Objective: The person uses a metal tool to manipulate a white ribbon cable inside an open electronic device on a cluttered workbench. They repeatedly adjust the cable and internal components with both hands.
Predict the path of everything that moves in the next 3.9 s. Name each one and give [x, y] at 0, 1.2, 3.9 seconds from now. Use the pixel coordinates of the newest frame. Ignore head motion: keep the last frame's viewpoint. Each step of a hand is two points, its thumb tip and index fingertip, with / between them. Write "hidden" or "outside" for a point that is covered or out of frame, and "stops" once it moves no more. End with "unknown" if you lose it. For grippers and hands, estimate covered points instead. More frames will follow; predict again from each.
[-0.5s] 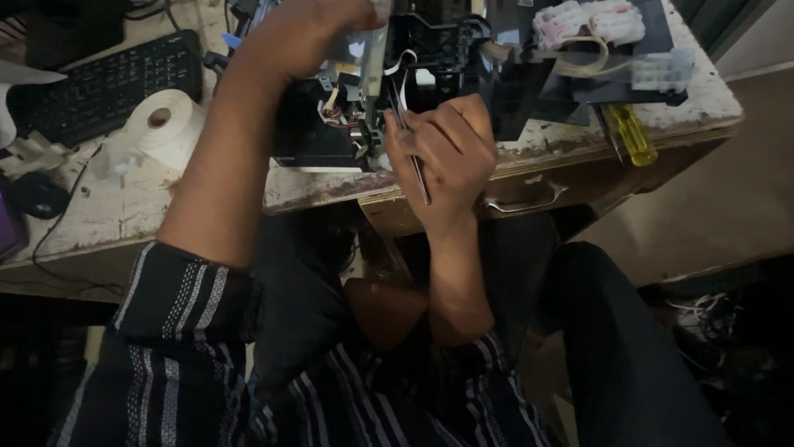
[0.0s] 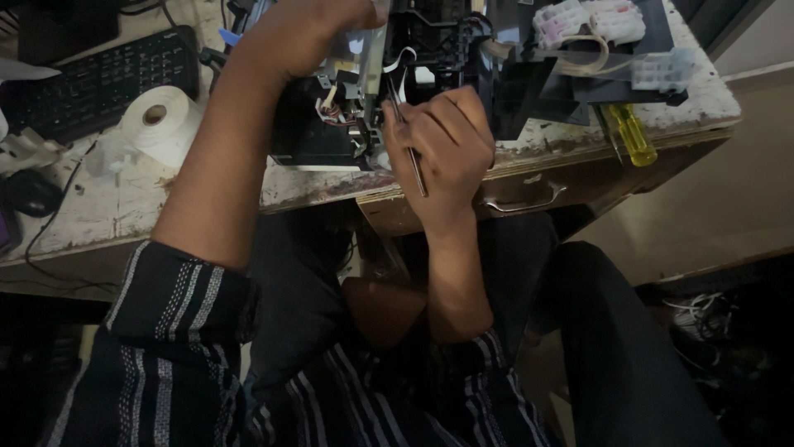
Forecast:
right hand: [383, 105]/[399, 129] [385, 106]/[400, 142] [386, 105]/[405, 147]

